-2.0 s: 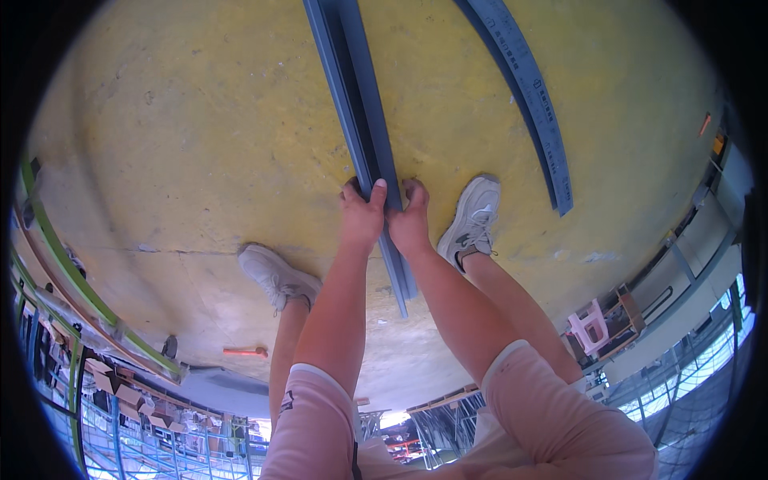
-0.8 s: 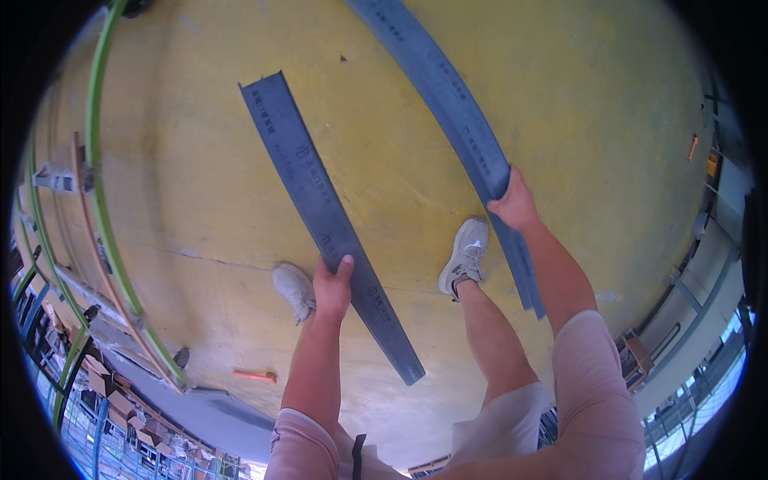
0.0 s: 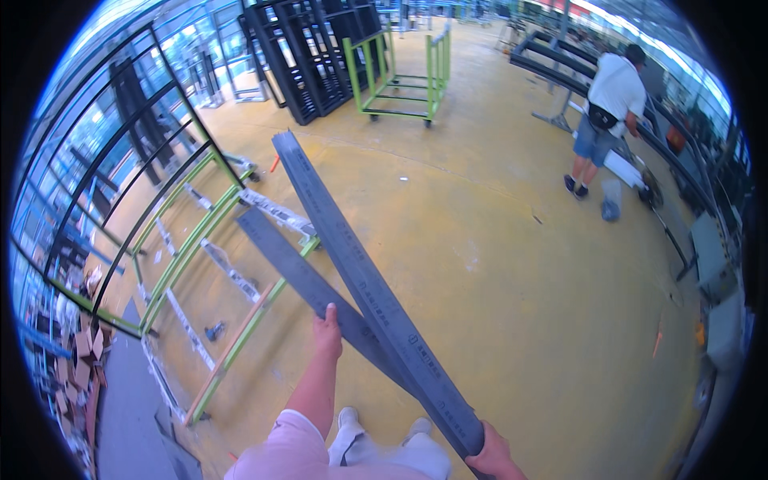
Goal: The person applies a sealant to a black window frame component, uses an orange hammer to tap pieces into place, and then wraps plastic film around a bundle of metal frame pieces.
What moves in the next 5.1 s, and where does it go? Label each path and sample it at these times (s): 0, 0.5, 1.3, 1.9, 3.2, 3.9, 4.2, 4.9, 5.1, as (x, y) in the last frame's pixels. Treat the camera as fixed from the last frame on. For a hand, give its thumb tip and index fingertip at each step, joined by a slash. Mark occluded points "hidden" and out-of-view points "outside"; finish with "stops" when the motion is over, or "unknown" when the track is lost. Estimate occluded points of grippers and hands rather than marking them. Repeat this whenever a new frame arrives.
short dark metal profile: (326, 302) (331, 271) (412, 127) (437, 60) (462, 34) (476, 31) (482, 29) (503, 29) (505, 27)
long dark metal profile: (402, 342) (381, 296) (422, 140) (438, 69) (466, 39) (478, 33) (483, 31) (501, 30) (504, 28)
left hand: (334, 304)/(331, 302) (336, 266)/(348, 264) (369, 114)/(383, 116) (422, 52)/(432, 55) (462, 32)/(465, 35) (463, 23)/(464, 25) (468, 22)/(470, 24) (495, 20)/(498, 22) (502, 24)/(506, 26)
right hand: (465, 457)/(481, 425) (481, 378)/(485, 336) (465, 173)/(474, 156) (462, 92)/(470, 96) (491, 51)/(493, 53) (490, 39)/(491, 42) (491, 35)/(493, 37) (503, 32)/(506, 34) (504, 31)/(508, 35)

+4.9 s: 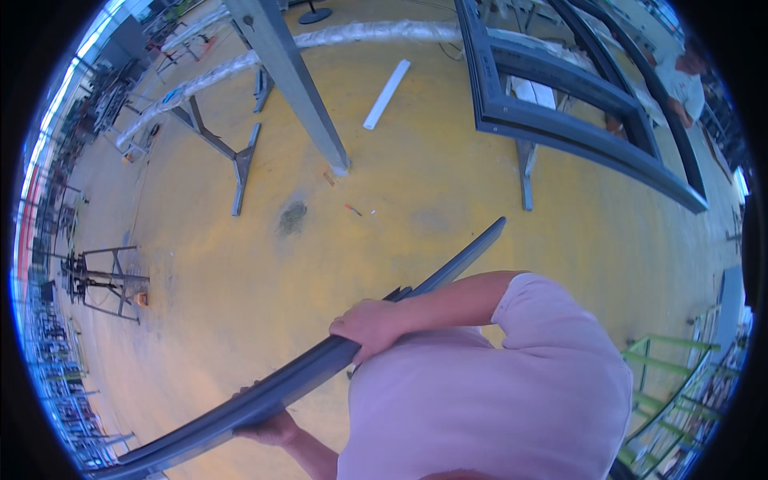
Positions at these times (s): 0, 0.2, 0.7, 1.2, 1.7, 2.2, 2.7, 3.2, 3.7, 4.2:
short dark metal profile: (306, 364) (239, 344) (234, 252) (418, 322) (610, 377) (673, 368) (677, 393) (632, 434) (590, 460) outside
long dark metal profile: (314, 374) (248, 352) (241, 269) (413, 343) (600, 385) (671, 367) (675, 386) (629, 429) (590, 453) outside
roll of plastic film: (628, 459) (628, 459) (628, 459) (628, 459) (628, 459) (633, 463) (621, 466) (598, 476) (564, 476) outside
left hand: (234, 434)/(229, 402) (207, 365)/(213, 337) (205, 288)/(231, 243) (372, 343)/(440, 308) (629, 368)/(638, 363) (682, 353)/(679, 359) (667, 405)/(661, 404) (631, 438)/(627, 433) (587, 464)/(578, 462) outside
right hand: (360, 363)/(343, 337) (360, 357)/(342, 321) (350, 389)/(368, 330) (451, 445)/(473, 400) (537, 456)/(554, 421) (628, 456)/(636, 464) (626, 468)/(629, 472) outside/(608, 472) outside outside

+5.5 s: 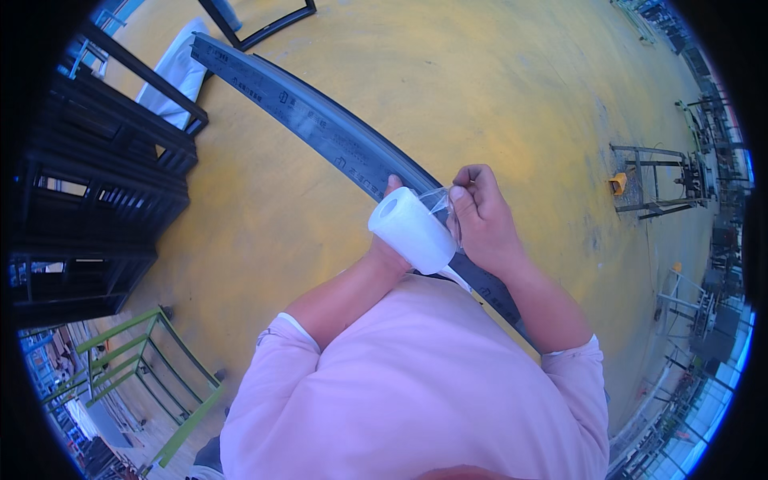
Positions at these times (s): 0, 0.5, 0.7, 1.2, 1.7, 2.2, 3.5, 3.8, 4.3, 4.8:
short dark metal profile: (402, 164) (477, 25) outside outside hidden hidden hidden hidden hidden hidden
long dark metal profile: (384, 178) (470, 29) outside outside outside outside outside outside hidden hidden
roll of plastic film: (412, 230) (508, 4) outside outside outside hidden hidden hidden hidden hidden
left hand: (391, 178)/(436, 190) (461, 25)/(489, 36) outside/(484, 7) outside outside outside outside outside unknown
right hand: (457, 190)/(454, 184) (495, 20)/(492, 24) (483, 6)/(481, 10) outside outside outside unknown

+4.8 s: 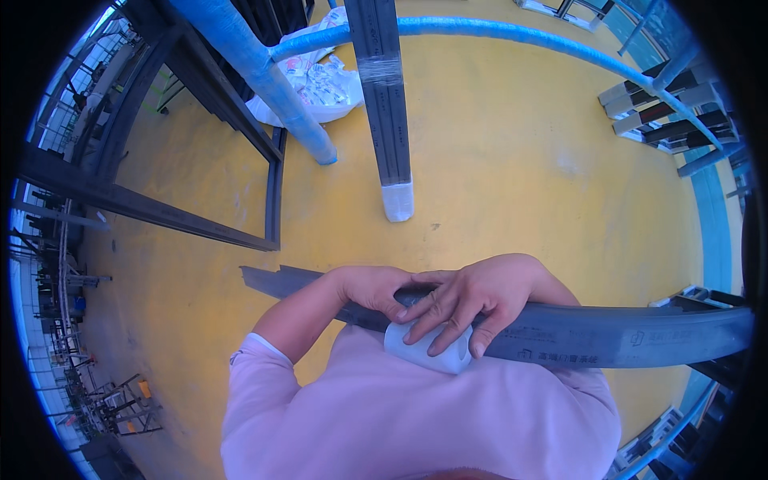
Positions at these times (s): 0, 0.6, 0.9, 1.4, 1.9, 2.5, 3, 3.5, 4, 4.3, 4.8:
short dark metal profile: hidden (420, 238) (400, 219) (352, 218) (376, 233) (414, 255) (418, 230) (417, 243) (345, 209) (304, 190) (244, 164)
long dark metal profile: (492, 326) (419, 252) (398, 237) (360, 230) (355, 233) (387, 252) (412, 259) (424, 257) (381, 252) (349, 237) (256, 161)
roll of plastic film: (427, 343) (413, 298) (398, 278) (397, 250) (399, 255) (385, 228) (375, 209) (344, 207) (387, 256) (400, 279) (325, 173)
left hand: (404, 329)/(441, 292) (390, 318)/(386, 253) (383, 305)/(368, 245) (351, 270)/(339, 222) (325, 259)/(347, 211) (345, 232)/(383, 248) (354, 238)/(348, 223) (332, 223)/(343, 209) (388, 299)/(368, 220) (329, 269)/(347, 234) (269, 170)/(246, 161)
right hand: (483, 360)/(436, 357) (422, 328)/(431, 271) (381, 280)/(405, 246) (380, 257)/(409, 231) (392, 253)/(394, 212) (397, 232)/(375, 211) (399, 207)/(360, 201) (450, 208)/(440, 209) (385, 255)/(391, 228) (392, 289)/(400, 242) (315, 168)/(333, 143)

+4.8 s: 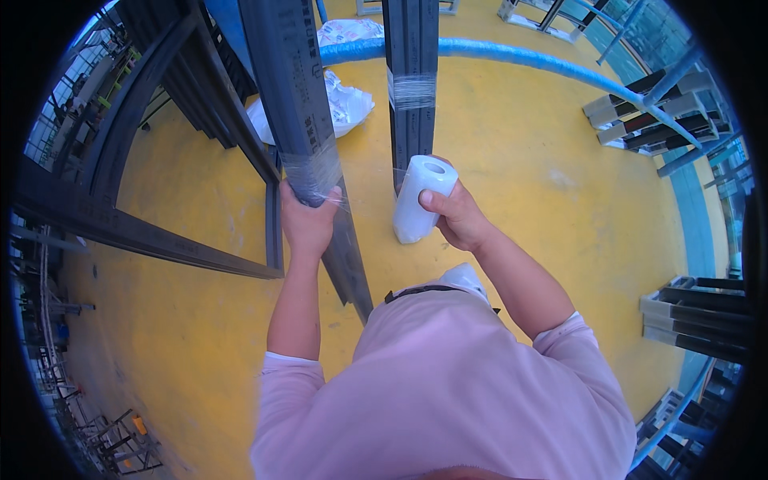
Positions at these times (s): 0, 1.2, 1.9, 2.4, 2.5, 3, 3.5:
short dark metal profile: (302, 180) (376, 128) (386, 117) (386, 121) (386, 123) (390, 125) (387, 118)
long dark metal profile: (318, 178) (386, 122) (393, 113) (394, 117) (395, 118) (395, 124) (393, 117)
roll of plastic film: (424, 198) (437, 121) (446, 118) stops
left hand: (336, 189)/(304, 177) (392, 143)/(371, 138) (396, 134)/(380, 117) (397, 137)/(382, 122) (397, 138)/(382, 123) (396, 133)/(385, 119) (395, 127)/(383, 115)
right hand: (427, 194)/(421, 165) (438, 112)/(435, 114) (445, 109)/(442, 111) (444, 116)/(442, 114) (444, 116)/(442, 113) (445, 110)/(444, 114) (443, 109)/(441, 113)

